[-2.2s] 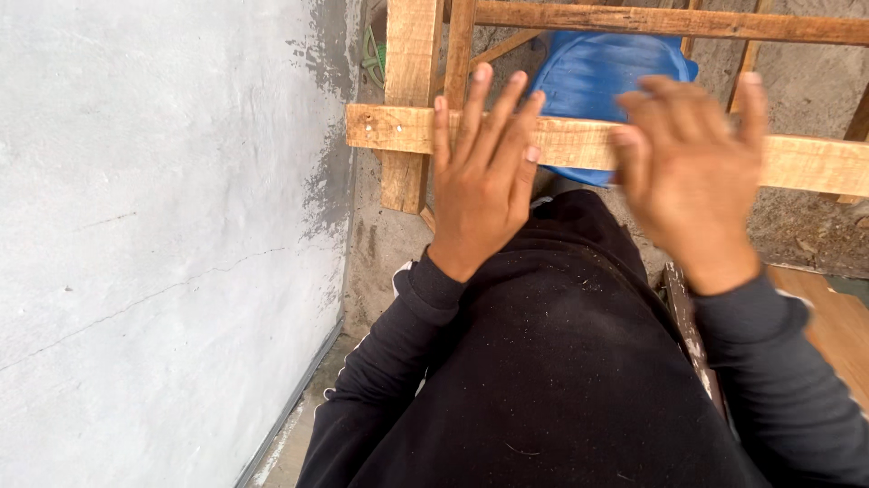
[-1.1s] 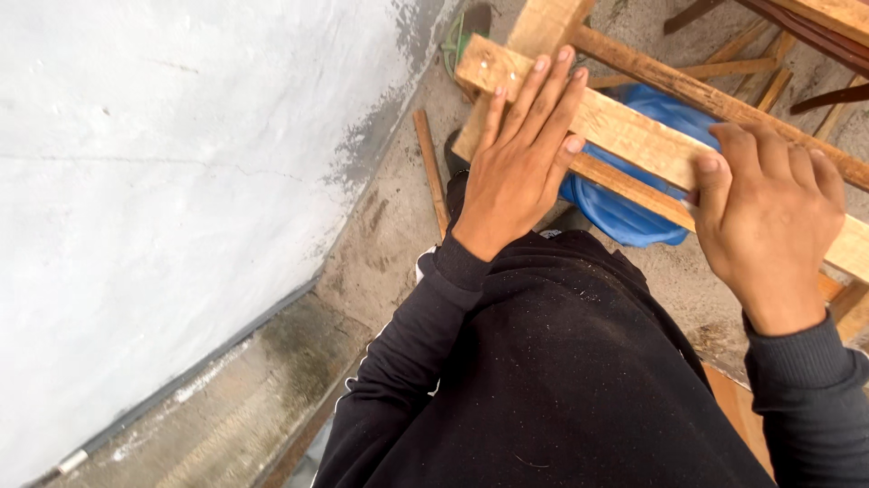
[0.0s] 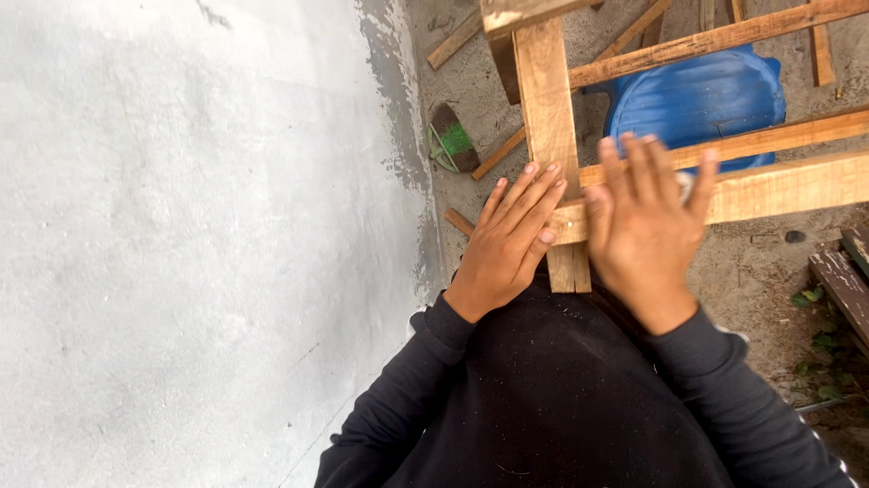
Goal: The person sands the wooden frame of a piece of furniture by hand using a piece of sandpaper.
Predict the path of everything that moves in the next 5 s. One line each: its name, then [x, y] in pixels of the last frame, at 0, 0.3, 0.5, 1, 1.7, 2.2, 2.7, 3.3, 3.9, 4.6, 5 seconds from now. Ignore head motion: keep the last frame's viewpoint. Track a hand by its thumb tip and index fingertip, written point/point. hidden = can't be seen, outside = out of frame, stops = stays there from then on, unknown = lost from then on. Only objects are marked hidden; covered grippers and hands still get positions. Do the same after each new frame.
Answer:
folded piece of reddish-brown sandpaper: [682, 184] [720, 185] [667, 185] [646, 201] [629, 210] [601, 202] [575, 195] [585, 130] [576, 45] [571, 38] [570, 27]
left hand: [553, 228]/[563, 180] [563, 226]/[579, 179] [557, 215]/[579, 171] [530, 222]/[562, 182] [529, 202]/[564, 171] [547, 146]/[587, 127] [535, 116]/[595, 102] [571, 31]/[606, 44] [585, 8]/[643, 2] [591, 6]/outside outside
right hand: [591, 185]/[611, 153] [625, 169]/[652, 123] [587, 174]/[612, 136] [565, 179]/[594, 147] [555, 183]/[594, 143] [574, 157]/[610, 134] [508, 187]/[598, 179] [583, 120]/[613, 123] [577, 38]/[586, 46] [578, 30]/[581, 38] [571, 18]/[581, 22]

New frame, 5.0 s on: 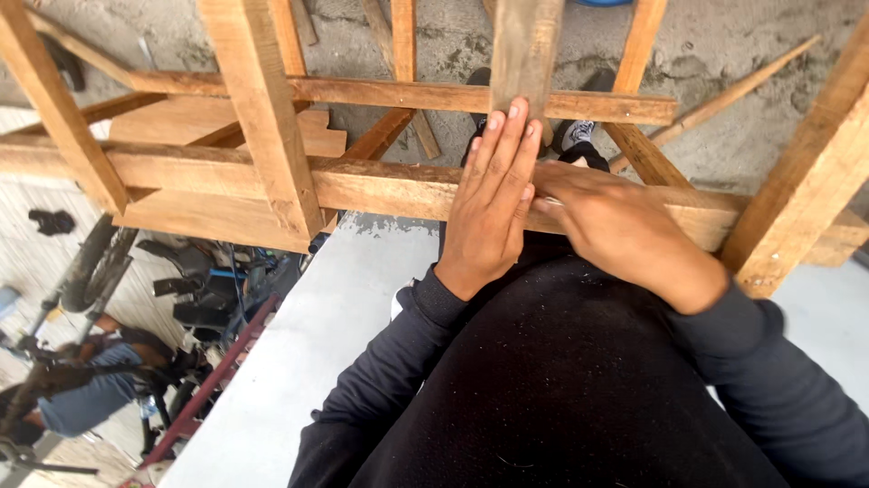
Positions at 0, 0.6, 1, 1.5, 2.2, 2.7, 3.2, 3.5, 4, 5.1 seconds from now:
folded piece of reddish-brown sandpaper: [546, 199] [562, 201] [554, 195] [590, 190] [591, 193] [611, 194] [584, 203] [645, 195] [563, 194] [582, 202]
left hand: [524, 181]/[532, 122] [513, 187]/[511, 138] [529, 193]/[515, 136] [533, 191]/[520, 141] [539, 191]/[535, 132] [539, 196]/[536, 137] [534, 189]/[533, 130] stops
right hand: [543, 206]/[539, 175] [564, 220]/[547, 177] [551, 206]/[537, 180] [592, 210]/[581, 176] [588, 218]/[583, 179] [624, 220]/[624, 198] [565, 221]/[567, 175] [624, 204]/[624, 188] [571, 210]/[568, 180] [582, 211]/[583, 191]

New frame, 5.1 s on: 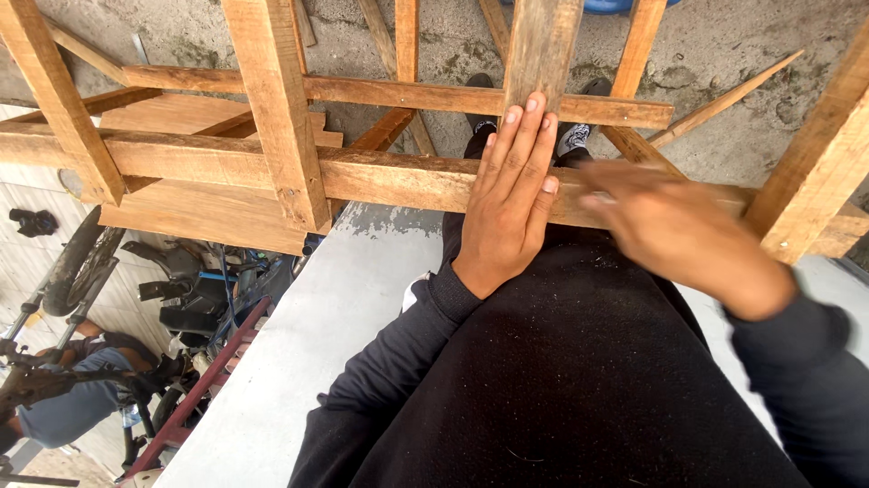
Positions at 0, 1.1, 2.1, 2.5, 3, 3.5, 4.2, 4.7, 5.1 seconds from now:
folded piece of reddish-brown sandpaper: [595, 194] [643, 194] [616, 194] [591, 198] [610, 197] [580, 192] [584, 195] [569, 200] [578, 204]
left hand: [547, 177]/[548, 118] [532, 177]/[549, 116] [546, 183]/[542, 123] [544, 184]/[545, 123] [549, 196]/[551, 135] [532, 212]/[547, 137] stops
right hand: [596, 202]/[594, 185] [630, 200]/[629, 183] [615, 199]/[607, 170] [600, 197]/[582, 166] [645, 194]/[603, 162] [613, 195]/[574, 160] [593, 200]/[577, 178] [559, 200]/[550, 159] [578, 201]/[554, 171]

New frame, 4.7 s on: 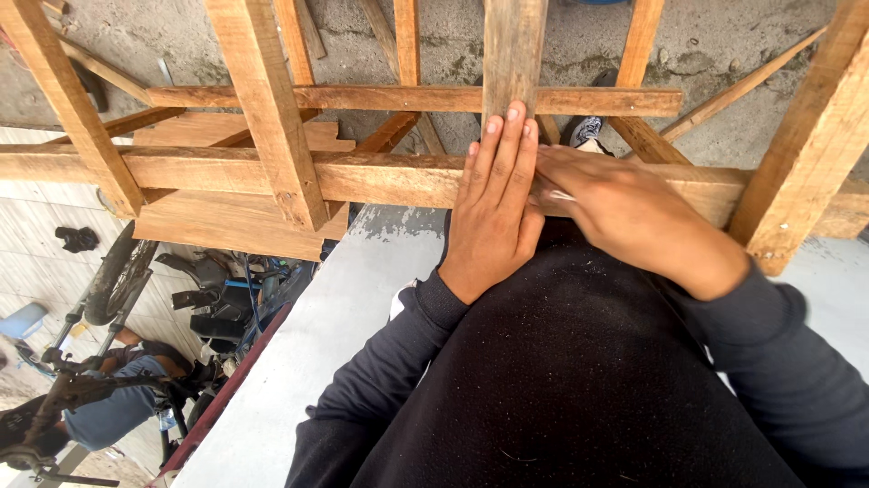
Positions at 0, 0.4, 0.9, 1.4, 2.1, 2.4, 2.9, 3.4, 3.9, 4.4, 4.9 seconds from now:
folded piece of reddish-brown sandpaper: [554, 191] [564, 194] [621, 176] [660, 174] [660, 182] [576, 187] [560, 177] [565, 178] [556, 168] stops
right hand: [543, 191]/[533, 151] [564, 192]/[539, 163] [616, 183]/[602, 155] [676, 188]/[680, 169] [638, 201]/[654, 161] [594, 178]/[562, 155] [557, 184]/[538, 167] [563, 183]/[530, 158] [533, 183]/[523, 169] [544, 183]/[528, 167] [551, 191]/[535, 171]

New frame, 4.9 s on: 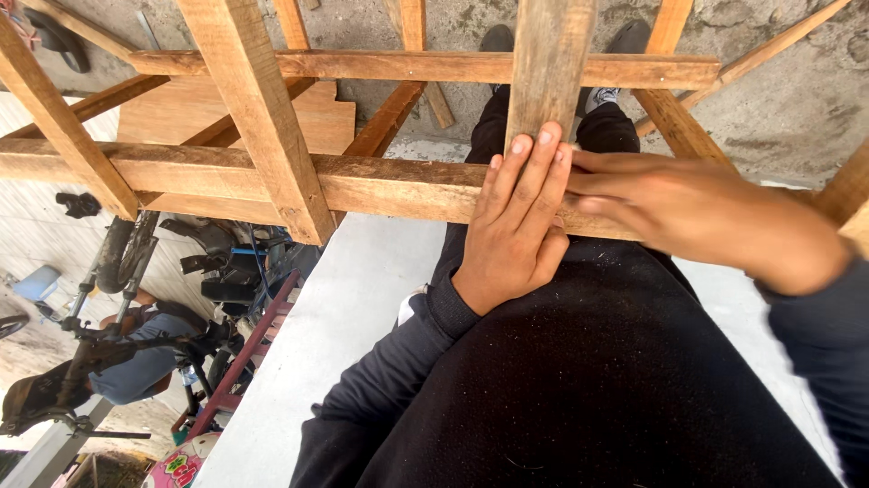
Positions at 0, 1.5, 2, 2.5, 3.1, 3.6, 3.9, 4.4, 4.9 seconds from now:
folded piece of reddish-brown sandpaper: [584, 198] [590, 200] [616, 209] [597, 208] [666, 218] [600, 207] [608, 197] [619, 226] [674, 228]
left hand: [546, 217]/[561, 150] [548, 217]/[559, 150] [539, 220]/[556, 149] [541, 218]/[558, 150] [547, 221]/[562, 149] [540, 222]/[556, 151] [539, 220]/[554, 153] [547, 223]/[577, 190] [546, 225]/[582, 175]
right hand: [575, 221]/[556, 192] [558, 227]/[539, 189] [599, 215]/[562, 180] [581, 209]/[549, 185] [655, 225]/[597, 189] [595, 216]/[564, 184] [584, 208]/[563, 186] [646, 226]/[596, 186] [680, 216]/[615, 178]

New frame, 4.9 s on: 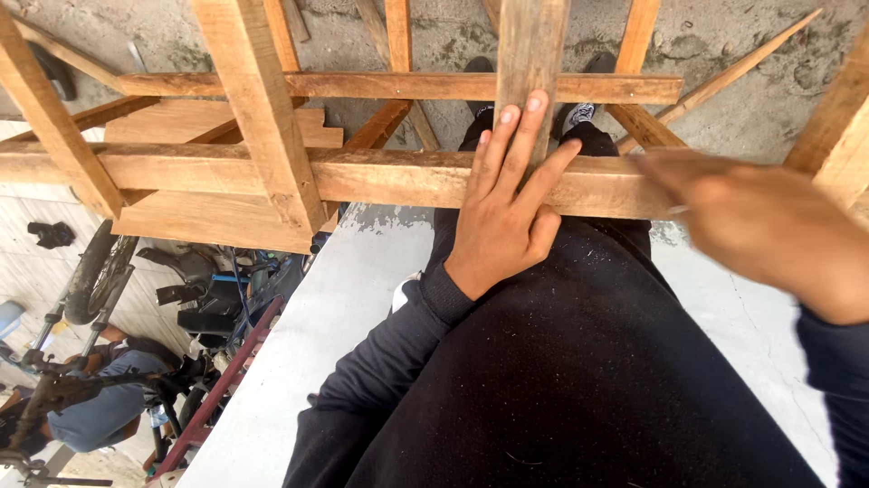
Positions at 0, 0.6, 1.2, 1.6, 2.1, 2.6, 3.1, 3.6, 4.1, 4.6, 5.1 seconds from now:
folded piece of reddish-brown sandpaper: [663, 195] [573, 195] [610, 193] [605, 205] [599, 197] [531, 187] [470, 177] [434, 176] [445, 189] [420, 176] [451, 194]
left hand: [541, 198]/[574, 143] [533, 195]/[551, 132] [515, 184]/[519, 119] [472, 166]/[475, 117] [449, 188]/[444, 137] [363, 189]/[373, 147] [348, 180]/[355, 157] [309, 174]/[323, 159] [309, 177]/[324, 163] [303, 176]/[319, 162] [296, 175]/[314, 163]
right hand: [667, 183]/[603, 152] [615, 204]/[574, 182] [649, 205]/[604, 165] [616, 201]/[598, 171] [594, 210]/[595, 154] [519, 203]/[541, 150] [441, 216]/[450, 165] [407, 211]/[409, 165] [412, 213]/[422, 171] [388, 205]/[391, 157] [419, 216]/[419, 176]

